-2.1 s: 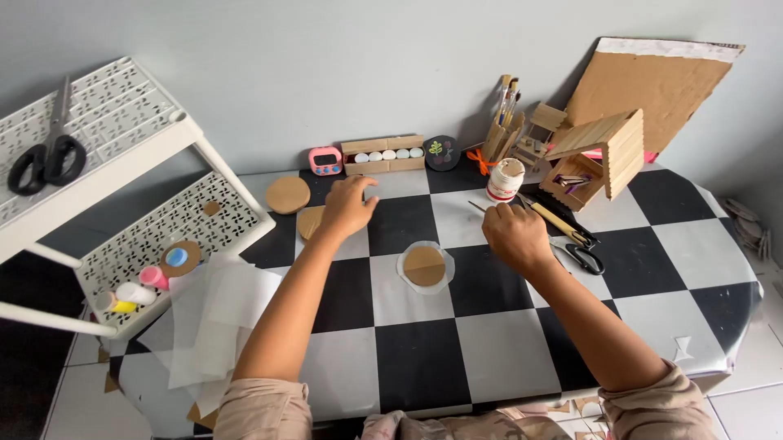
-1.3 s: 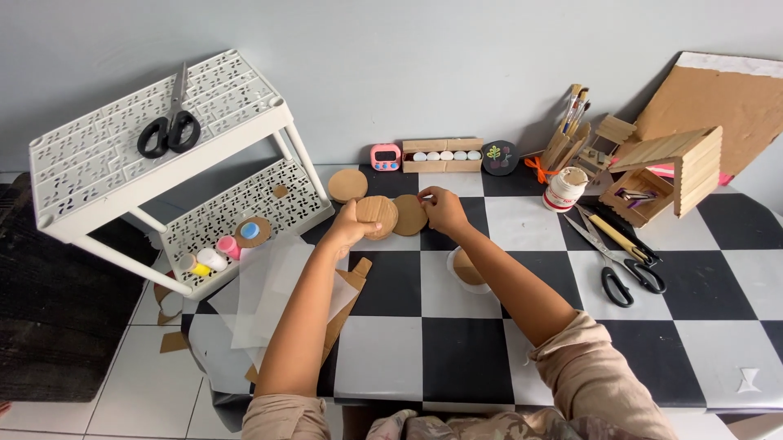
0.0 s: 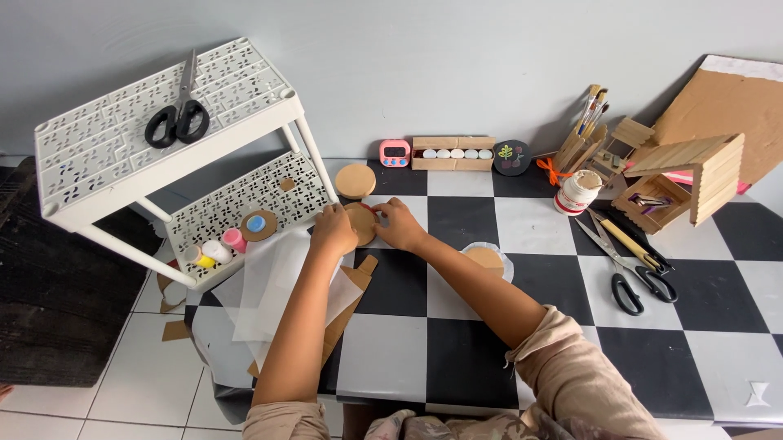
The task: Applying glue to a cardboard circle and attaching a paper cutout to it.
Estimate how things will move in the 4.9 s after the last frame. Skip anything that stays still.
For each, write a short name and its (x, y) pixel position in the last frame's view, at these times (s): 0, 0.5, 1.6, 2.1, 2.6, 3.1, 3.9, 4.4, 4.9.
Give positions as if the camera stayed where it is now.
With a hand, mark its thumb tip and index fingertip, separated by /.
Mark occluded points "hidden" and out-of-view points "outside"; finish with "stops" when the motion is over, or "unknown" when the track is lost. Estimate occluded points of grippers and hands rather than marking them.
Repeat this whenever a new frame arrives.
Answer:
white glue jar with red label: (577, 192) (577, 192) (498, 171) (418, 180) (419, 184) (412, 183) (423, 185) stops
wooden glue spreader stick: hidden (443, 190) (508, 180) (424, 187) (436, 188) (467, 182) (533, 200) (527, 211) (535, 198)
smooth cardboard circle: (485, 262) (485, 262) (485, 262) (485, 262) (485, 262) (485, 262) (493, 267) (475, 245) (477, 244)
round white paper cutout: (488, 263) (488, 263) (488, 263) (488, 263) (488, 263) (488, 263) (499, 268) (479, 248) (480, 247)
left hand: (354, 229)/(337, 207) (406, 210)/(401, 191) (495, 192)/(489, 158) (419, 195)/(406, 169) (421, 197)/(408, 173) (422, 198)/(391, 168) (478, 255)/(484, 272) (462, 252)/(478, 262) (458, 247)/(480, 254)
right hand: (375, 225)/(373, 210) (438, 192)/(434, 187) (517, 187)/(515, 183) (432, 197)/(432, 199) (447, 185)/(443, 185) (495, 171)/(487, 176) (553, 208)/(548, 204) (552, 209)/(548, 209) (545, 215)/(550, 217)

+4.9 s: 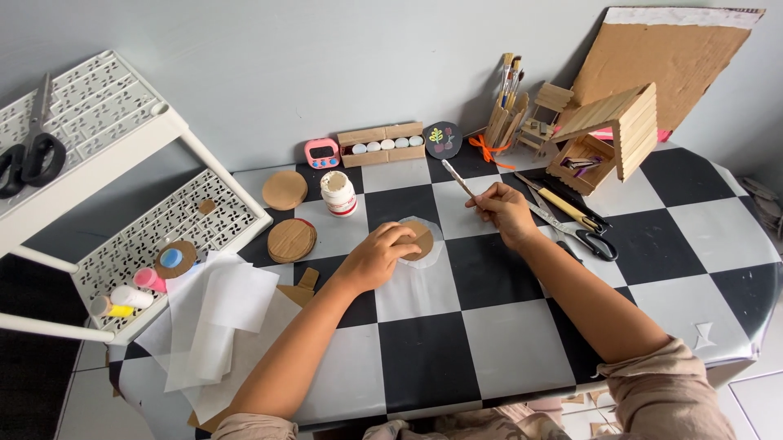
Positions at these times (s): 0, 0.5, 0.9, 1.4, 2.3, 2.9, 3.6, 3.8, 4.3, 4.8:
wooden glue spreader stick: (462, 183) (450, 202) (450, 206) (459, 219) (460, 229) (460, 232) (462, 232) (461, 228) (461, 228) (457, 244)
left hand: (394, 247)/(417, 250) (400, 248)/(416, 245) (402, 247)/(416, 243) (404, 250)/(416, 238) (416, 253)/(419, 243) stops
right hand: (475, 199)/(480, 200) (465, 213)/(466, 213) (467, 218)/(462, 211) (484, 233)/(473, 226) (485, 237)/(472, 228) (485, 236)/(472, 230) (485, 231)/(473, 228) (483, 227)/(471, 224) (483, 228)/(471, 224) (484, 243)/(469, 241)

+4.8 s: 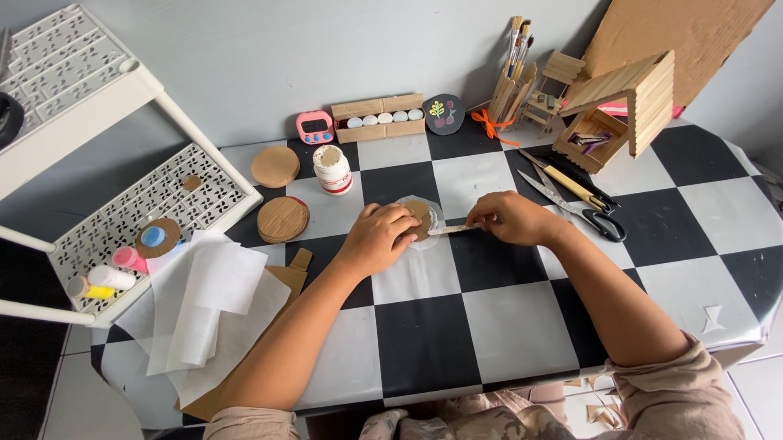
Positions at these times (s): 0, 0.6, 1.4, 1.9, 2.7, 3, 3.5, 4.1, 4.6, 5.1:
wooden glue spreader stick: (456, 229) (455, 205) (459, 226) (463, 222) (458, 230) (463, 211) (458, 232) (464, 215) (456, 236) (468, 221)
right hand: (484, 228)/(469, 226) (478, 207)/(467, 203) (486, 229)/(470, 225) (488, 223)/(472, 219) (485, 233)/(467, 227) (490, 220)/(475, 210) (485, 239)/(468, 232) (490, 220)/(475, 212) (483, 241)/(465, 234) (496, 228)/(484, 224)

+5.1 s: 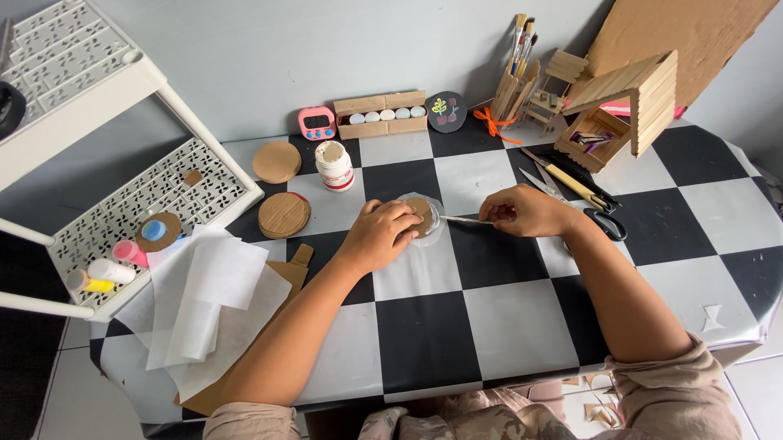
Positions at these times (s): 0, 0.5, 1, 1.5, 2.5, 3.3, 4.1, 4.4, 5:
wooden glue spreader stick: (469, 220) (465, 226) (460, 229) (461, 225) (463, 205) hidden (335, 150) stops
right hand: (496, 226)/(485, 223) (494, 231)/(479, 226) (489, 232)/(472, 225) (488, 230)/(473, 223) (491, 214)/(479, 207) (346, 149)/(336, 149) (429, 237)/(428, 228) (434, 233)/(429, 228) (427, 235)/(428, 226)

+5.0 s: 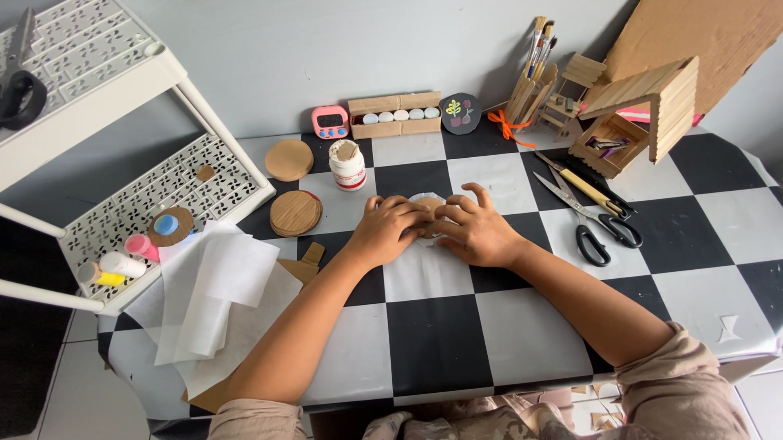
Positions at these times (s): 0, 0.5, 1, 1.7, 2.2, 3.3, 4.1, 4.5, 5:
left hand: (423, 231)/(429, 219) (423, 230)/(428, 219) (422, 229)/(427, 218) (423, 229)/(429, 217) (424, 229)/(429, 217) (405, 230)/(435, 227) stops
right hand: (437, 238)/(438, 229) (436, 235)/(433, 231) (437, 235)/(436, 233) (443, 238)/(438, 238) (437, 230)/(440, 230) (441, 228)/(445, 211) (447, 235)/(450, 230) (450, 237)/(449, 230) (441, 225)/(443, 221)

